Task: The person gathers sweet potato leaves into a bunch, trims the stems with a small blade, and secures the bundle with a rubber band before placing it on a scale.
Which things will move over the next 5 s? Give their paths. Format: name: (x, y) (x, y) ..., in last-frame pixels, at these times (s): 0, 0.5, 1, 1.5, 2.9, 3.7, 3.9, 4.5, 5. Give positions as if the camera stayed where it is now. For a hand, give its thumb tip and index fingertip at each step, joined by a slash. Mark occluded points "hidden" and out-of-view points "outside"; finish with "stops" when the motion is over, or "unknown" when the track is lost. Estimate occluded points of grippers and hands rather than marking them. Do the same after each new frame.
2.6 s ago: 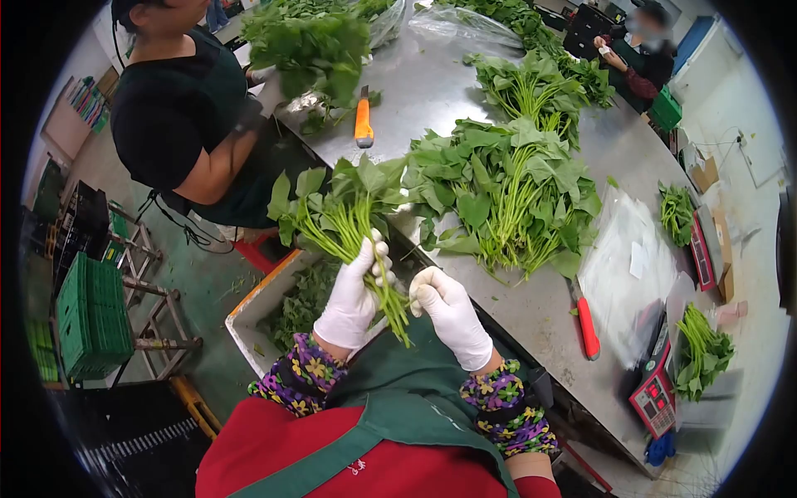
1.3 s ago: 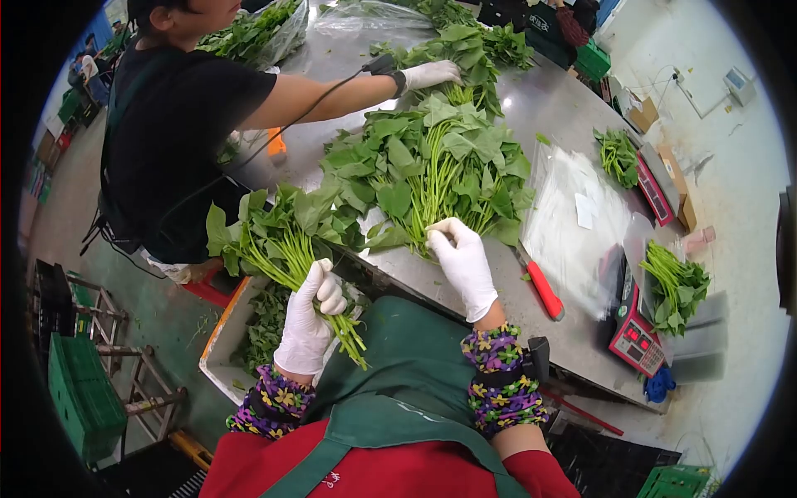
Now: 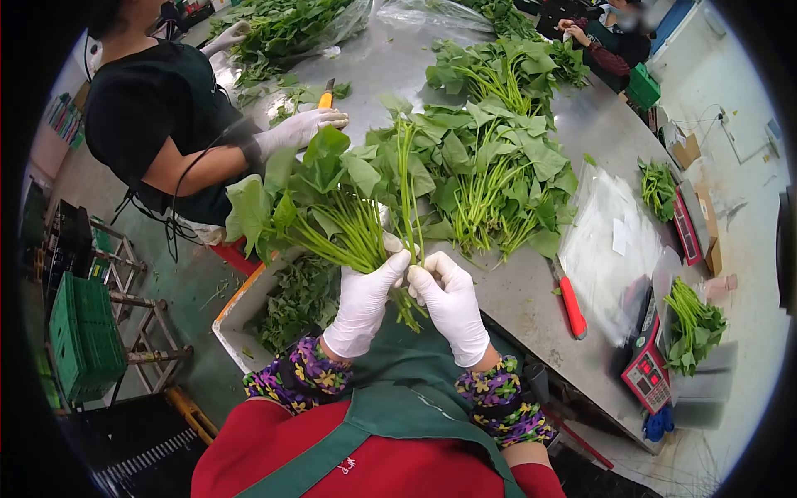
bunch of sweet potato leaves: (334, 218) (321, 223) (314, 214) (303, 214) (326, 215) (215, 260) (251, 212) (308, 220) (318, 222)
sweet potato leaf sprig: (406, 181) (386, 203) (363, 206) (369, 197) (369, 208) hidden hidden hidden hidden
left hand: (405, 255)/(393, 242) (392, 252)/(388, 250) (382, 242)/(370, 237) (368, 236)/(362, 231) (377, 240)/(371, 232) (301, 251)/(285, 236) (318, 244)/(310, 227) (352, 248)/(350, 234) (363, 249)/(360, 236)
right hand: (412, 270)/(416, 279) (410, 273)/(416, 281) (409, 275)/(422, 281) (405, 278)/(414, 285) (398, 271)/(400, 274) (423, 225)/(412, 231) (373, 258)/(368, 252) (392, 265)/(393, 262) (380, 272)/(384, 274)

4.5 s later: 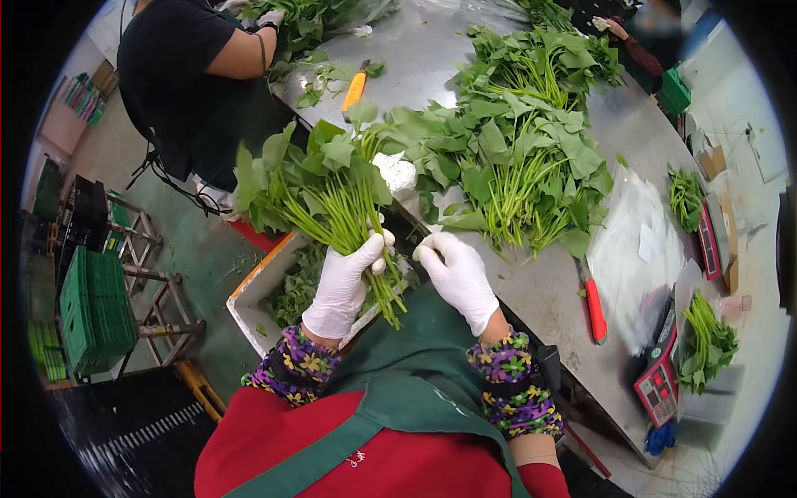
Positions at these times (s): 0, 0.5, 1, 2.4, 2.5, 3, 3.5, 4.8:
bunch of sweet potato leaves: (336, 202) (346, 205) (340, 201) (357, 200) (358, 199) (396, 187) (325, 190) (364, 199)
sweet potato leaf sprig: hidden hidden hidden (537, 175) (561, 166) (486, 154) (489, 155) (449, 175)
left hand: (381, 234)/(380, 219) (393, 236)/(389, 221) (382, 224)/(393, 219) (395, 227)/(408, 233) (395, 227)/(406, 232) (462, 237)/(453, 227) (398, 224)/(391, 219) (432, 254)/(425, 243)
right hand: (421, 253)/(422, 250) (409, 261)/(412, 263) (435, 257)/(432, 254) (521, 207)/(527, 216) (548, 204)/(546, 209) (468, 247)/(467, 250) (454, 252)/(463, 257) (441, 268)/(448, 271)

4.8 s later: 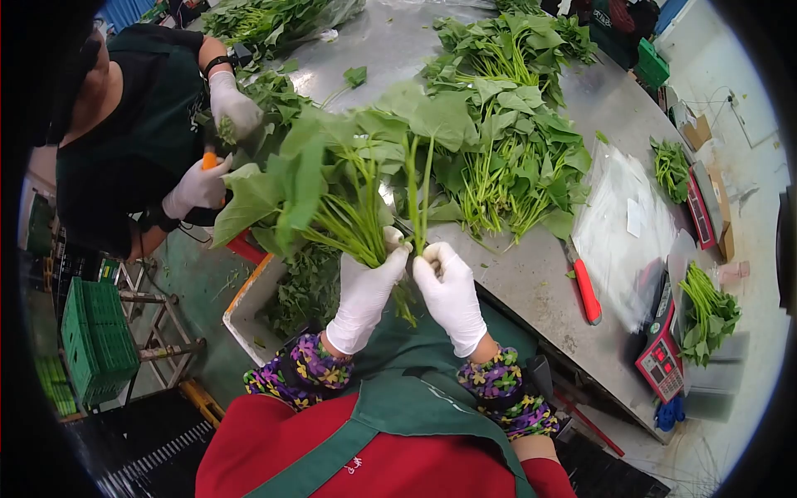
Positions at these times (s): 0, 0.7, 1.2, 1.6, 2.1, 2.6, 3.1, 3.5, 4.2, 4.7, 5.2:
bunch of sweet potato leaves: (334, 202) (328, 200) (320, 192) (329, 195) (333, 201) (322, 199) (307, 204) (324, 194) (311, 201) (318, 200) (330, 194)
sweet potato leaf sprig: (417, 168) (404, 180) (381, 194) (394, 182) (394, 177) (389, 173) (364, 193) (371, 187) (411, 149) (350, 186) hidden
left hand: (406, 249)/(398, 239) (399, 239)/(388, 230) (372, 215)/(376, 204) (396, 236)/(396, 220) (399, 244)/(399, 233) (392, 238)/(388, 227) (363, 216)/(361, 203) (374, 222)/(376, 206) (366, 221)/(374, 208) (375, 234)/(384, 217) (375, 226)/(378, 235)
right hand: (418, 262)/(426, 265) (407, 276)/(414, 281) (408, 281)/(415, 275) (413, 243)/(421, 238) (415, 245)/(424, 245) (437, 237)/(441, 241) (414, 267)/(413, 256) (418, 260)/(421, 258) (431, 253)/(429, 252) (403, 280)/(407, 277) (450, 252)/(452, 251)

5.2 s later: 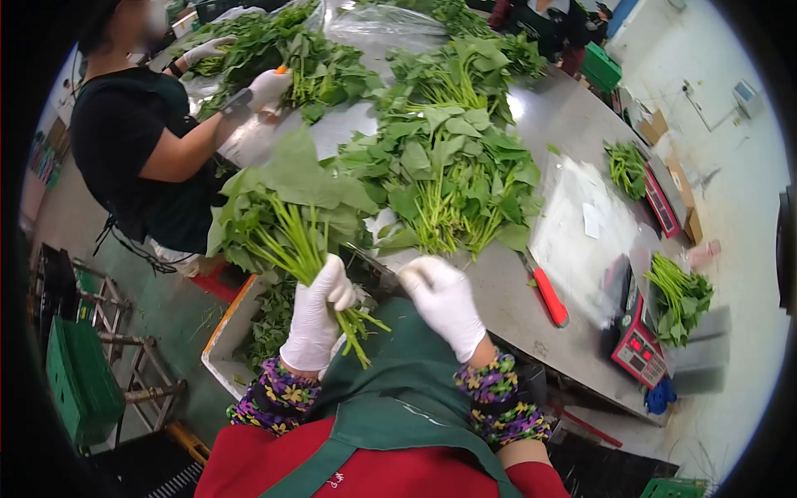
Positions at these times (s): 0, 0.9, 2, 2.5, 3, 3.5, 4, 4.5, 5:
bunch of sweet potato leaves: (293, 230) (295, 237) (297, 244) (324, 237) (319, 239) (267, 246) (280, 242) (295, 241) (305, 237)
sweet potato leaf sprig: hidden (437, 175) (456, 176) (406, 193) (397, 189) (282, 192) (326, 199) (346, 194) (360, 194)
left hand: (335, 257)/(339, 266) (344, 264)/(346, 266) (353, 265)/(349, 271) (385, 282)/(376, 283) (384, 279)/(377, 280) (329, 262)/(322, 264) (343, 272)/(338, 273) (354, 278)/(347, 278) (361, 283)/(355, 286)
right hand: (407, 275)/(409, 274) (418, 223)/(440, 236) (445, 249)/(437, 265) (385, 301)/(382, 307) (397, 269)/(393, 272) (380, 274)/(380, 267) (359, 277)/(366, 276) (363, 261)/(372, 258) (368, 250)/(362, 256)

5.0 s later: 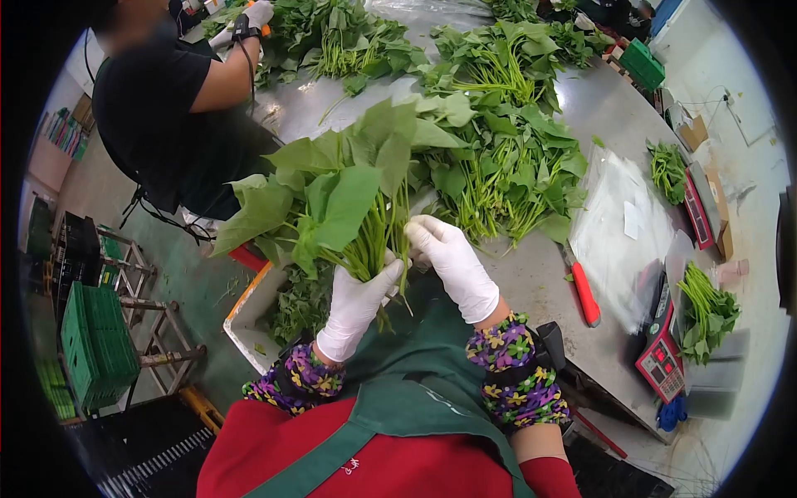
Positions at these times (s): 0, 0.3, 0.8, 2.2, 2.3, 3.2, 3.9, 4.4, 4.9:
bunch of sweet potato leaves: (342, 209) (341, 208) (367, 215) (350, 214) (351, 213) (365, 212) (365, 209) (366, 209) (373, 213)
sweet potato leaf sprig: (405, 168) (426, 153) (471, 151) (447, 174) (448, 174) (456, 178) (466, 182) stops
left hand: (399, 261)/(392, 264) (406, 259)/(396, 256) (389, 254)/(398, 254) (402, 245)/(396, 243) (402, 244)/(395, 240) (409, 250)/(404, 246) (425, 260)/(415, 254) (426, 259)/(416, 252) (431, 262)/(422, 256)
right hand: (409, 228)/(401, 233) (415, 223)/(410, 226) (425, 236)/(408, 227) (427, 243)/(427, 248) (428, 246)/(429, 253) (429, 247)/(426, 247) (457, 238)/(460, 248) (424, 291)/(432, 294) (442, 250)/(439, 261)

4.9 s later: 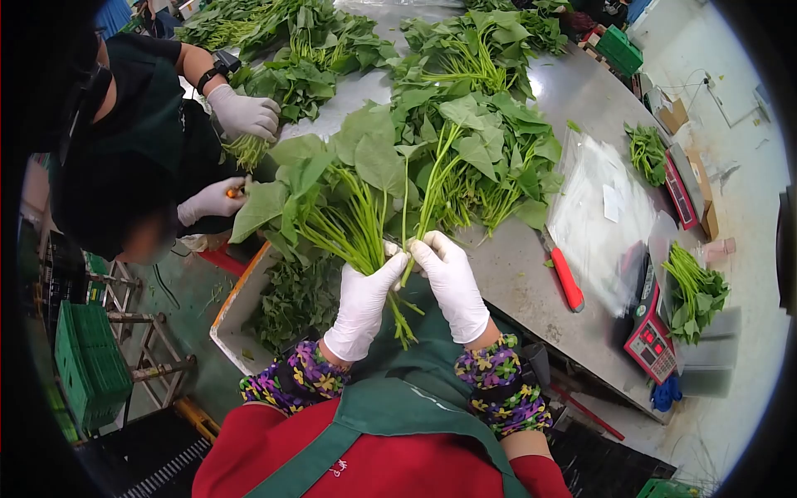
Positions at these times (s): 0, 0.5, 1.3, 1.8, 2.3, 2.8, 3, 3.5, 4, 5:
bunch of sweet potato leaves: (342, 209) (304, 206) (307, 199) (292, 196) (312, 198) (292, 197) (317, 206) (333, 203) (337, 207) (302, 201)
sweet potato leaf sprig: (436, 174) (493, 166) (402, 171) (397, 175) (383, 186) (371, 190) (375, 191) (400, 195) (405, 198) (363, 187)
left hand: (403, 255)/(394, 250) (372, 250)/(363, 248) (383, 249)/(372, 243) (359, 226)/(352, 227) (380, 242)/(370, 237) (359, 227)/(354, 229) (374, 242)/(370, 243) (388, 259)/(382, 251) (387, 263)/(383, 253) (368, 240)/(360, 233)
right hand: (414, 243)/(412, 254) (450, 223)/(441, 233) (389, 267)/(387, 273) (395, 277)/(390, 286) (391, 286)/(391, 294) (396, 290)/(398, 299) (392, 287)/(392, 294) (402, 234)/(397, 232) (409, 230)/(413, 227) (387, 271)/(398, 270)

